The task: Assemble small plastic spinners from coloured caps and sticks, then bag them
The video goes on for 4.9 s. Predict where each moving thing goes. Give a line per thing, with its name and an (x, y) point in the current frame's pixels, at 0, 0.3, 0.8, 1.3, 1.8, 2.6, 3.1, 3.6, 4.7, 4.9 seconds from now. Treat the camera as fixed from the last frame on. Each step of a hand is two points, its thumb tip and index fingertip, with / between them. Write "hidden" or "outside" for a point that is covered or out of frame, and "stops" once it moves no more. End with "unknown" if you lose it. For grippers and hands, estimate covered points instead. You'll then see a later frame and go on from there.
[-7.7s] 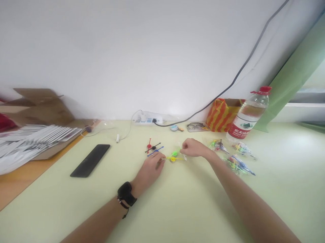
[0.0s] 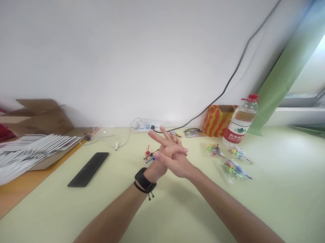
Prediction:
green plastic spinner: hidden (173, 160) (167, 161) stops
red plastic spinner: (148, 153) (154, 153) (160, 154) (164, 157) stops
blue plastic spinner: (152, 159) (152, 159) (157, 161) stops
clear plastic bag: hidden hidden hidden hidden (178, 133) (180, 148) (174, 146) (174, 149) (172, 144) (172, 139)
left hand: (185, 144)/(188, 141) (168, 137)/(168, 138) (164, 159)/(168, 149) (170, 150)/(172, 145) (160, 134)/(163, 133) (175, 150)/(175, 150) (170, 145)/(167, 148) (173, 141)/(172, 144) (163, 135)/(163, 136) (162, 132)/(161, 133)
right hand: (151, 154)/(149, 132) (165, 153)/(165, 135) (176, 163)/(173, 160) (176, 152)/(176, 151) (178, 134)/(179, 129) (186, 144)/(184, 143) (188, 140)/(186, 137) (184, 140)/(184, 142) (185, 140)/(182, 134) (186, 133)/(188, 132)

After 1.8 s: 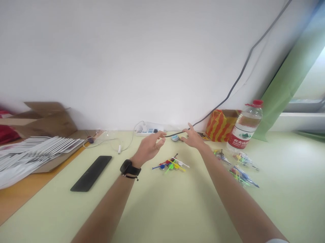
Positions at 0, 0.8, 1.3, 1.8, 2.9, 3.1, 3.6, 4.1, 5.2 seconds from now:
clear plastic bag: (182, 137) (186, 154) (179, 152) (179, 154) (176, 149) (177, 144) (177, 144) (177, 144) (184, 148)
left hand: (164, 139)/(167, 137) (181, 156)/(180, 156) (175, 150)/(172, 153) (178, 146)/(176, 149) (167, 140)/(167, 141) (167, 137)/(166, 137) (169, 136)/(169, 134) (170, 139)/(171, 136) (175, 143)/(178, 142)
right hand: (182, 138)/(182, 133) (192, 150)/(189, 149) (194, 145)/(190, 142) (189, 145)/(189, 147) (190, 145)/(187, 139) (190, 138)/(193, 137) (184, 140)/(185, 139) (185, 138)/(187, 141) (190, 155)/(175, 143)

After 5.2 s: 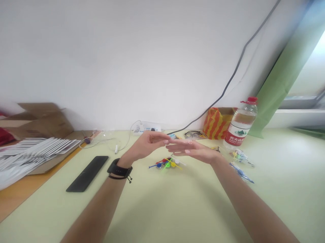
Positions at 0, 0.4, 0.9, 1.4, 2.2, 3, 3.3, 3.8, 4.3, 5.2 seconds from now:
white plastic spinner: (178, 162) (178, 162) (178, 162) (178, 162) (178, 162) (178, 162) (178, 162) (177, 160) (179, 156) (173, 146)
clear plastic bag: (179, 146) (182, 150) (183, 151) (183, 152) (182, 148) (178, 146) (175, 145) (159, 144) (156, 149) (162, 154)
left hand: (169, 142)/(173, 140) (172, 143)/(176, 142) (170, 137)/(176, 137) (168, 134)/(176, 137) (181, 156)/(183, 133) (177, 161)/(182, 137) (176, 160)/(179, 139) (161, 151)/(161, 138) (158, 147)/(163, 141) (169, 152)/(176, 144)
right hand: (184, 153)/(169, 142) (191, 159)/(167, 148) (196, 152)/(167, 145) (199, 148)/(164, 148) (186, 133)/(168, 140) (182, 133)/(178, 143) (181, 134)/(176, 142) (175, 158)/(174, 157) (181, 155)/(175, 151) (178, 139)/(182, 140)

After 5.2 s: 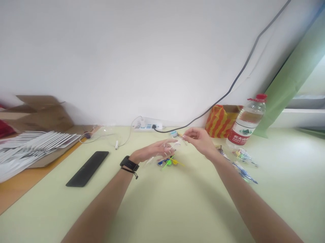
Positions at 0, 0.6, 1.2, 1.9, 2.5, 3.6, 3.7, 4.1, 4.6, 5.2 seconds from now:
white plastic spinner: (176, 144) (159, 152) (158, 155) hidden hidden hidden hidden hidden hidden hidden
yellow plastic spinner: (175, 162) (175, 162) (178, 153) (183, 140) (173, 150) (154, 148) (154, 148) (157, 150) (162, 151) (171, 156)
green plastic spinner: (169, 163) (169, 163) (169, 163) (169, 163) (169, 163) (169, 163) (170, 163) (170, 162) (191, 134) (177, 147)
clear plastic bag: (164, 151) (159, 150) (159, 152) (164, 153) (165, 155) (152, 146) (152, 146) (155, 147) (161, 149) (168, 155)
left hand: (171, 150)/(179, 142) (165, 145)/(172, 138) (165, 147)/(172, 142) (170, 151)/(178, 144) (173, 153)/(182, 146) (155, 139)/(163, 135) (155, 139)/(164, 135) (157, 136)/(168, 136) (161, 137)/(173, 140) (173, 142)/(182, 153)
right hand: (181, 136)/(185, 138) (179, 148)/(180, 150) (185, 156)/(183, 157) (184, 134)/(184, 135) (178, 145)/(180, 145) (175, 160)/(171, 162) (173, 164)/(169, 165) (173, 166)/(170, 168) (193, 132)/(193, 130) (184, 140)/(184, 140)

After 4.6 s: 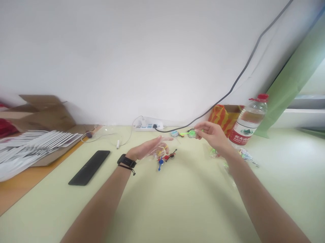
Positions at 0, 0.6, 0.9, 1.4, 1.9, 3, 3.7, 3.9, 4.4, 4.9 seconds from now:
yellow plastic spinner: (164, 151) (172, 155) hidden hidden hidden (163, 142) (156, 138) (160, 142) (168, 147) (172, 148)
green plastic spinner: (191, 134) (179, 146) (174, 151) (175, 152) (174, 154) (165, 148) (163, 139) (166, 144) (173, 146) (177, 149)
red plastic spinner: (167, 157) (167, 157) (167, 157) (167, 157) (167, 157) (167, 157) (174, 160) (181, 157) (192, 155) (198, 156)
black plastic spinner: (172, 155) (172, 155) (172, 155) (172, 155) (172, 155) (172, 155) (181, 159) (184, 160) (191, 162) (197, 170)
blue plastic spinner: (161, 161) (161, 161) (161, 161) (161, 161) (161, 161) (161, 161) (169, 165) (174, 160) (187, 146) (193, 148)
clear plastic bag: (162, 148) (168, 154) (169, 155) (170, 154) (170, 155) (167, 139) (160, 133) (162, 138) (171, 144) (176, 147)
left hand: (162, 136)/(173, 140) (174, 141)/(182, 152) (176, 140)/(183, 155) (177, 141)/(182, 154) (177, 141)/(183, 155) (165, 140)/(169, 140) (167, 142)/(165, 138) (170, 147)/(167, 141) (174, 151)/(172, 146) (176, 154)/(174, 145)
right hand: (193, 131)/(193, 130) (185, 139)/(185, 139) (180, 143)/(180, 141) (180, 145)/(177, 142) (182, 145)/(180, 141) (194, 131)/(188, 127) (176, 163)/(172, 165) (180, 161)/(178, 163) (187, 153)/(190, 152) (193, 154)/(195, 153)

